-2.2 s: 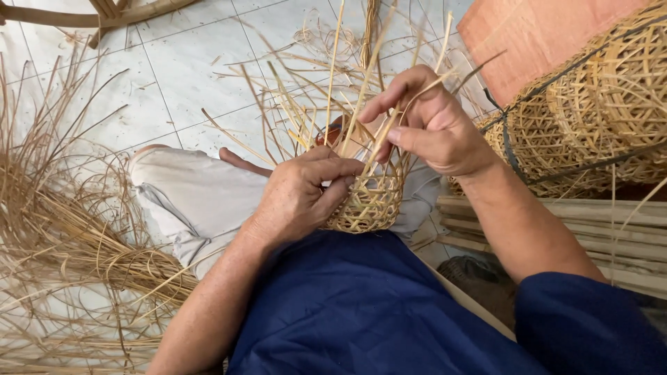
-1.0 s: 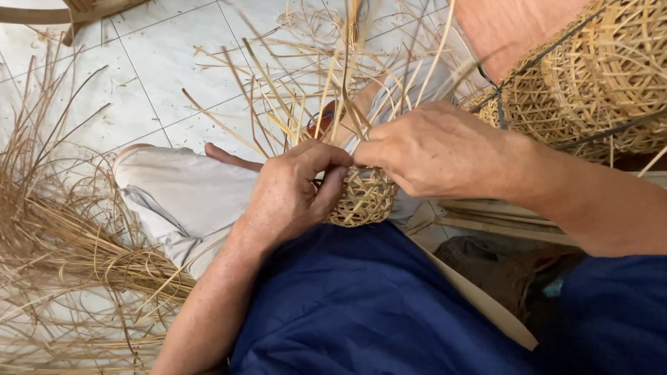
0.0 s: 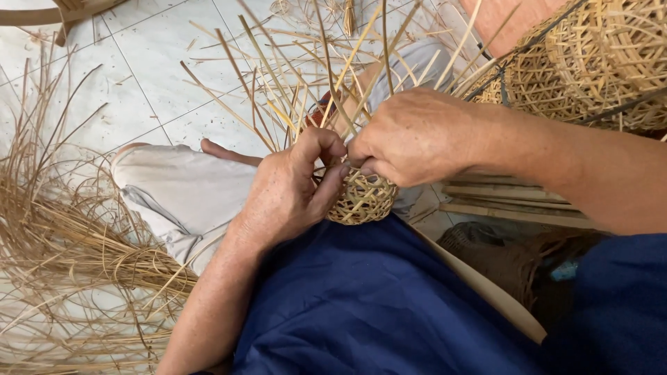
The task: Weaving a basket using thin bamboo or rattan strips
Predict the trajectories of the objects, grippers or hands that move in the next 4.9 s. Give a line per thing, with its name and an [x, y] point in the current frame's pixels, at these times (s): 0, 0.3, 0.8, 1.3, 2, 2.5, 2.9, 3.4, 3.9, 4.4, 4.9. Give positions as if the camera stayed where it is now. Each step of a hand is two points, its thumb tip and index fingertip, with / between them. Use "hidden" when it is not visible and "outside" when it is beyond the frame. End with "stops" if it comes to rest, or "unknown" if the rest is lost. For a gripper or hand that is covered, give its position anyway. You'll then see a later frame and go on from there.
left hand: [342, 168]/[336, 155] [341, 170]/[337, 157] [325, 169]/[339, 158] [329, 182]/[322, 176] [284, 191]/[288, 155] [325, 143]/[322, 137] [351, 140]/[361, 147] [322, 149]/[300, 128] [310, 156]/[319, 158] [324, 167]/[304, 173] [231, 158]/[218, 155]
right hand: [365, 167]/[378, 166] [367, 168]/[373, 172] [382, 159]/[383, 164] [381, 172]/[384, 173] [377, 175]/[388, 176] [361, 161]/[399, 173] [358, 174]/[356, 173] [370, 175]/[373, 174] [361, 179]/[367, 182] [365, 180]/[388, 176] [367, 172]/[388, 167]

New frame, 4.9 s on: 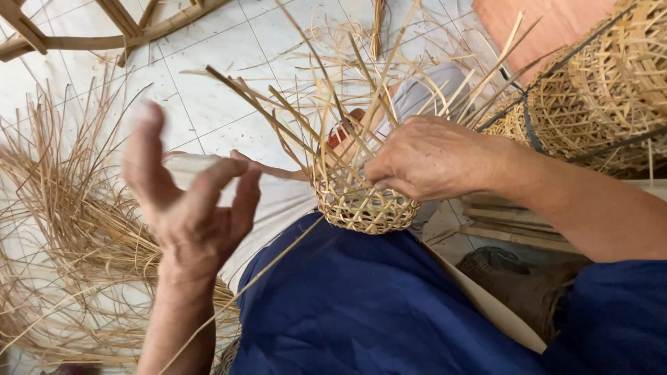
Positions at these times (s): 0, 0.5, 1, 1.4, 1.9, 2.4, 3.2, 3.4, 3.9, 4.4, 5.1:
small unfinished woven bamboo basket: [365, 197] [361, 203] [360, 200] [357, 205] [353, 201] [357, 203] [370, 206] [370, 206] [351, 207] [351, 209] [345, 205]
left hand: [251, 162]/[241, 159] [322, 207]/[325, 182] [321, 193]/[319, 167] [329, 196]/[313, 181] [266, 245]/[260, 241] [286, 274]/[284, 273] [347, 208]/[347, 180] [348, 205]/[348, 186] [336, 187]/[332, 193] [336, 189]/[329, 195] [337, 204]/[326, 194]
right hand: [376, 183]/[397, 179] [360, 184]/[359, 188] [358, 185]/[360, 187] [355, 184]/[366, 189] [362, 190]/[378, 189] [366, 188]/[364, 194] [373, 188]/[376, 199] [374, 189]/[379, 202] [355, 187]/[365, 203] [348, 202]/[359, 202] [346, 192]/[353, 197]

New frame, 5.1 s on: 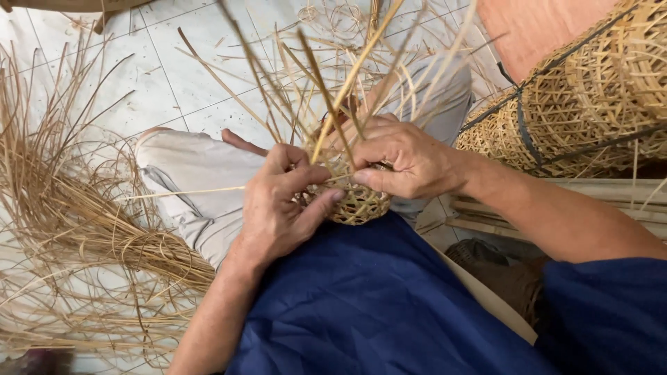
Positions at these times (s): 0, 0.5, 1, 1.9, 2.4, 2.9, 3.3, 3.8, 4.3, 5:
small unfinished woven bamboo basket: [348, 190] [332, 178] [352, 180] [339, 187] [341, 185] [350, 182] [352, 186] stops
left hand: [341, 189]/[330, 178] [316, 179]/[305, 176] [354, 174]/[342, 170] [319, 178]/[314, 168] [307, 199]/[313, 183] [323, 169]/[330, 147] [360, 155]/[365, 143] [330, 149]/[324, 161] [354, 168]/[345, 169] [332, 178]/[339, 167]
right hand: [350, 177]/[356, 182] [364, 202]/[379, 126] [374, 190]/[367, 144] [351, 190]/[355, 168] [347, 184]/[357, 172] [353, 176]/[362, 166] [347, 183]/[359, 172] [346, 186]/[356, 175] [350, 183]/[361, 173] [342, 185]/[353, 173]

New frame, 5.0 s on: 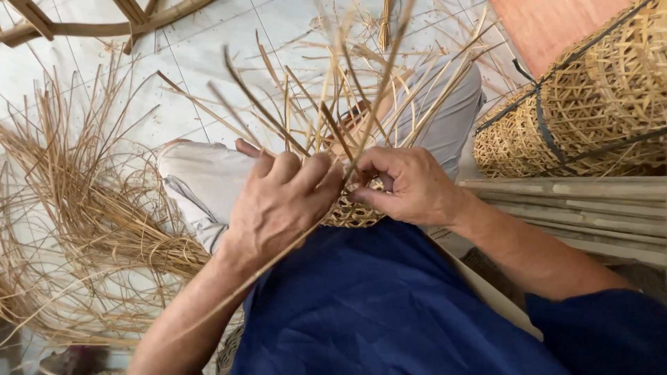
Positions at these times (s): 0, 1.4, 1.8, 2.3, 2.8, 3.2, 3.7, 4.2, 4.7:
left hand: [332, 184]/[339, 173] [339, 186]/[334, 188] [341, 191]/[333, 188] [338, 189]/[322, 195] [340, 193]/[323, 197] [336, 189]/[319, 195] [339, 194]/[322, 200] [333, 189]/[333, 177] [314, 179]/[299, 193]
right hand: [344, 191]/[354, 179] [345, 188]/[348, 179] [353, 168]/[350, 172] [361, 169]/[355, 173] [394, 160]/[390, 110] [363, 173]/[349, 171] [386, 179]/[376, 189] [350, 189]/[363, 182] [358, 181]/[357, 187]

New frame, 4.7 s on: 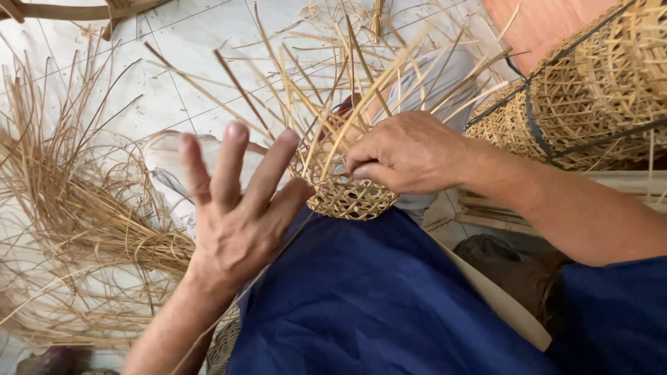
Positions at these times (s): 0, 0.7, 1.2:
left hand: [312, 171]/[296, 185] [277, 242]/[285, 218] [347, 242]/[333, 210]

